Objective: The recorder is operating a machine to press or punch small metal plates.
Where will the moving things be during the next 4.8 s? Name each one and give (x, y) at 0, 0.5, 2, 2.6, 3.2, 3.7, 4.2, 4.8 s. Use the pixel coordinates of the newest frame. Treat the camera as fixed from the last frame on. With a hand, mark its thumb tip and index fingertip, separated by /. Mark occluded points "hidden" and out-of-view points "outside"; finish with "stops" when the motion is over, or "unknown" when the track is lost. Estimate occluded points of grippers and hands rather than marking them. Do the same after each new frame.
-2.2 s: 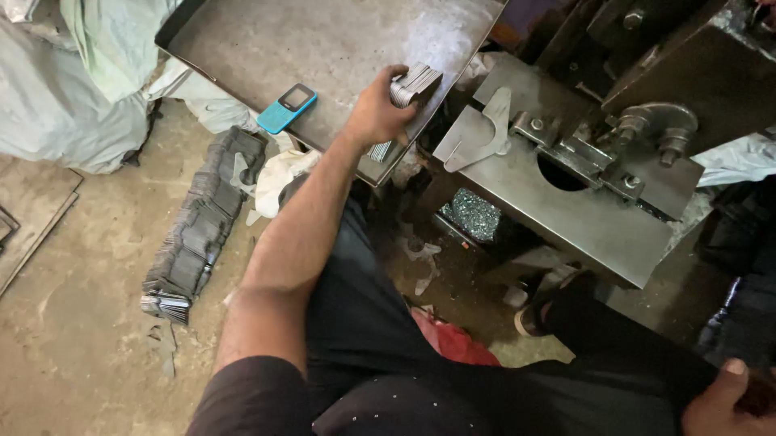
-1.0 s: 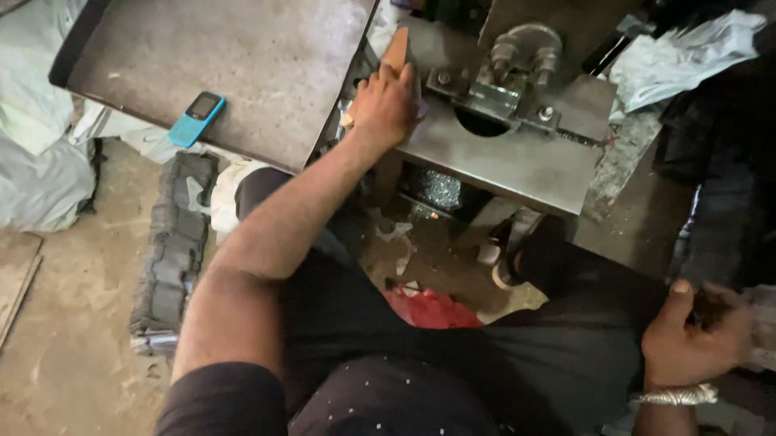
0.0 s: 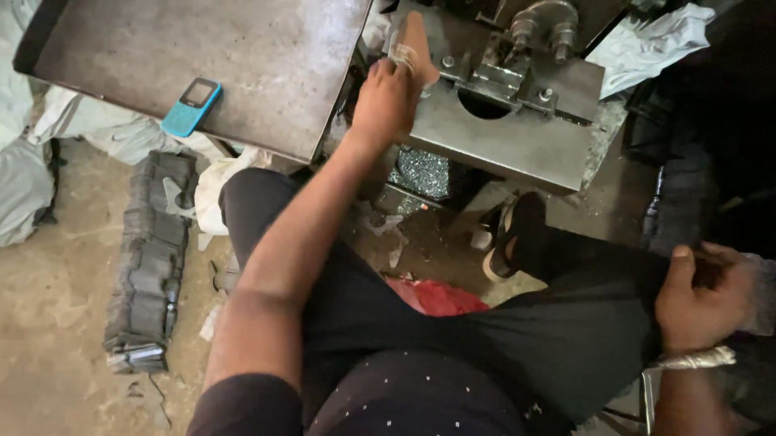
notched metal plate: hidden (476, 111) (482, 157) (491, 135) (497, 146) (577, 123) (578, 117) (579, 108)
notched metal plate: hidden hidden hidden hidden (499, 102) (507, 113) (504, 116) (497, 142)
left hand: (417, 100)/(407, 79) (464, 136)/(469, 116) (478, 144)/(474, 114) (400, 97)/(401, 73) (476, 148)/(488, 121) (483, 154)/(492, 130) (486, 156)/(493, 131) (421, 98)/(413, 68)
right hand: (685, 267)/(702, 262) (606, 137)/(622, 133) (500, 163)/(498, 148) (503, 111)/(494, 121) (515, 121)/(507, 123) (585, 105)/(586, 108) (530, 136)/(527, 106) (502, 129)/(492, 140)

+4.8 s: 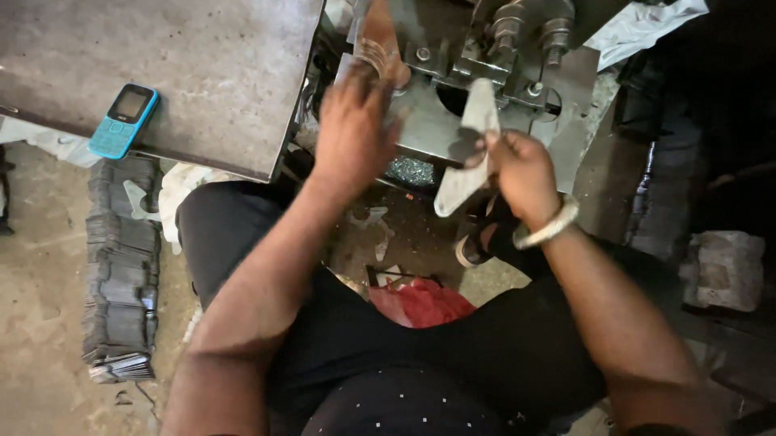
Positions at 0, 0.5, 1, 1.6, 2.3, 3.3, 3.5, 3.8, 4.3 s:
notched metal plate: (483, 153) (480, 134) (469, 161) (562, 120) (577, 108) (577, 108) (577, 108) (577, 108) hidden
notched metal plate: hidden hidden (486, 119) (490, 124) (481, 117) (482, 132) (472, 147) (526, 154) (569, 119)
notched metal plate: hidden hidden hidden hidden hidden (406, 63) (474, 118) (490, 116) (495, 119)
left hand: (395, 110)/(384, 76) (378, 99)/(378, 69) (454, 162)/(466, 131) (471, 165)/(476, 137) (473, 176)/(474, 149) (402, 103)/(405, 69) (447, 147)/(453, 120) (475, 156)/(486, 131) (473, 162)/(486, 136)
right hand: (488, 137)/(478, 148) (489, 106)/(478, 118) (493, 125)/(490, 129) (574, 105)/(584, 95) (486, 165)/(478, 130) (491, 105)/(481, 118) (493, 107)/(484, 118) (546, 144)/(538, 143) (586, 102)/(599, 96)

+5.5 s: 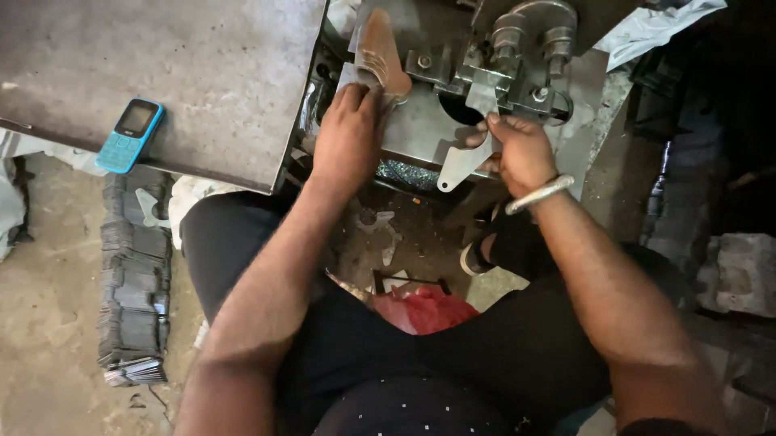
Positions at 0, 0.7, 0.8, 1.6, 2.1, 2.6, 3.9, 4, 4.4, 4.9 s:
notched metal plate: (484, 142) (481, 135) (487, 142) (589, 128) (591, 133) (575, 126) (585, 117) (585, 117) (585, 117) hidden
notched metal plate: hidden hidden hidden (481, 125) (501, 134) (502, 133) (484, 145) (484, 146) (529, 166) (578, 127)
notched metal plate: hidden hidden hidden hidden hidden hidden (403, 73) (420, 95) (498, 132) (499, 131)
left hand: (380, 117)/(376, 89) (381, 102)/(379, 77) (379, 102)/(373, 86) (460, 167)/(477, 143) (476, 176)/(490, 148) (476, 176)/(491, 146) (393, 113)/(391, 79) (410, 132)/(412, 103) (479, 173)/(488, 145) (474, 174)/(484, 140)
right hand: (492, 116)/(482, 127) (494, 123)/(484, 126) (500, 134)/(489, 136) (608, 122)/(603, 126) (606, 124)/(602, 127) (593, 108)/(600, 98) (492, 118)/(483, 129) (493, 117)/(483, 128) (545, 157)/(539, 151) (590, 100)/(598, 95)

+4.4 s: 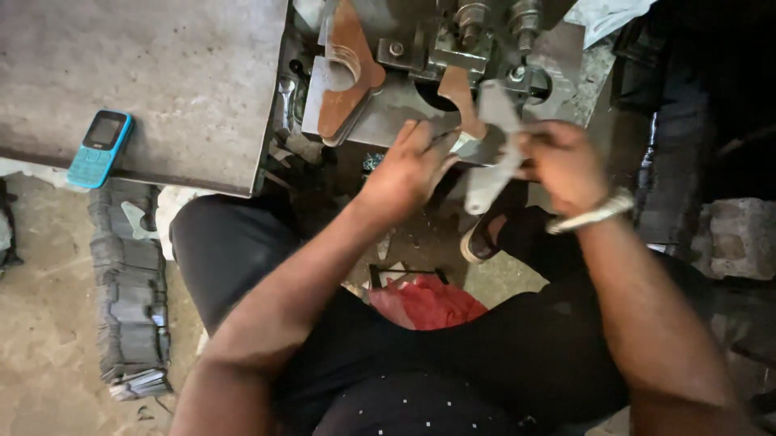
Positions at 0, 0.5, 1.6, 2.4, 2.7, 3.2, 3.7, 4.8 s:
notched metal plate: (506, 150) (554, 105) (559, 84) (559, 84) (559, 84) hidden hidden hidden
notched metal plate: (467, 119) (469, 117) (462, 136) (458, 99) (522, 132) (552, 100) (558, 93) (558, 93)
notched metal plate: hidden hidden hidden (442, 122) (463, 107) (469, 109) (462, 100) (460, 125)
left hand: (454, 162)/(460, 132) (450, 163)/(457, 127) (355, 118)/(339, 79) (418, 165)/(429, 134) (448, 150)/(455, 125) (454, 154)/(463, 122) (455, 163)/(457, 132) (355, 102)/(351, 79)
right hand: (523, 139)/(517, 133) (566, 76)/(573, 69) (468, 110)/(456, 122) (466, 104)/(460, 113) (540, 122)/(536, 119) (564, 75)/(573, 67) (467, 160)/(458, 115) (465, 98)/(456, 111)

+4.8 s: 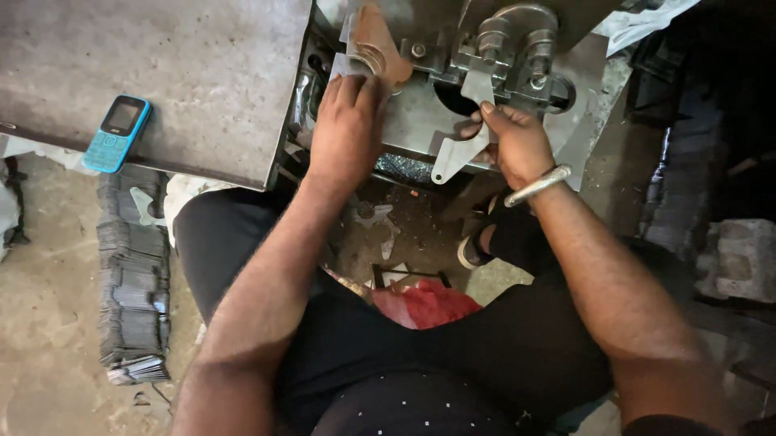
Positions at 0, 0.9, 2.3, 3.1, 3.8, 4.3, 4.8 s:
notched metal plate: (480, 133) (577, 114) (583, 99) (583, 99) hidden hidden hidden
notched metal plate: (389, 65) (493, 119) (479, 134) (523, 156) (572, 115) (583, 105) (583, 105)
notched metal plate: hidden hidden hidden (494, 124) (500, 117) (490, 117) (487, 147)
left hand: (379, 104)/(377, 80) (477, 163)/(486, 128) (372, 119)/(369, 86) (462, 164)/(476, 135) (475, 168)/(487, 133) (481, 178)/(480, 144) (376, 119)/(363, 90)
right hand: (486, 107)/(476, 119) (591, 83)/(590, 86) (486, 106)/(474, 117) (534, 141)/(530, 139) (595, 94)/(604, 87) (492, 165)/(479, 138) (486, 120)/(475, 132)

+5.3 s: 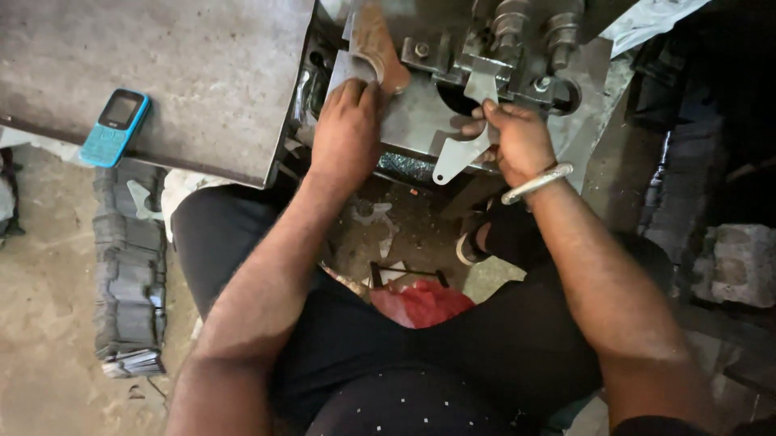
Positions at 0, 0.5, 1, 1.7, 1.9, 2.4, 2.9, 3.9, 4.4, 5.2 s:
notched metal plate: (483, 133) (478, 134) (603, 140) (586, 106) (586, 106) (586, 106) (586, 106) hidden hidden hidden
notched metal plate: hidden (433, 108) (502, 123) (494, 120) (490, 115) (482, 164) (485, 132) (578, 119) (590, 100) (590, 100)
notched metal plate: hidden hidden hidden hidden hidden hidden hidden (490, 125) (494, 124) (483, 140)
left hand: (369, 118)/(374, 84) (420, 146)/(422, 123) (489, 164)/(493, 138) (478, 166)/(486, 138) (473, 174)/(490, 140) (405, 113)/(394, 82) (374, 113)/(373, 84) (476, 171)/(480, 138) (475, 174)/(487, 140) (379, 114)/(364, 91)
right hand: (485, 106)/(476, 117) (486, 109)/(474, 119) (604, 131)/(601, 132) (579, 99)/(586, 95) (506, 155)/(498, 124) (487, 153)/(481, 163) (493, 107)/(482, 116) (592, 89)/(594, 88) (540, 140)/(536, 107) (491, 109)/(483, 122)

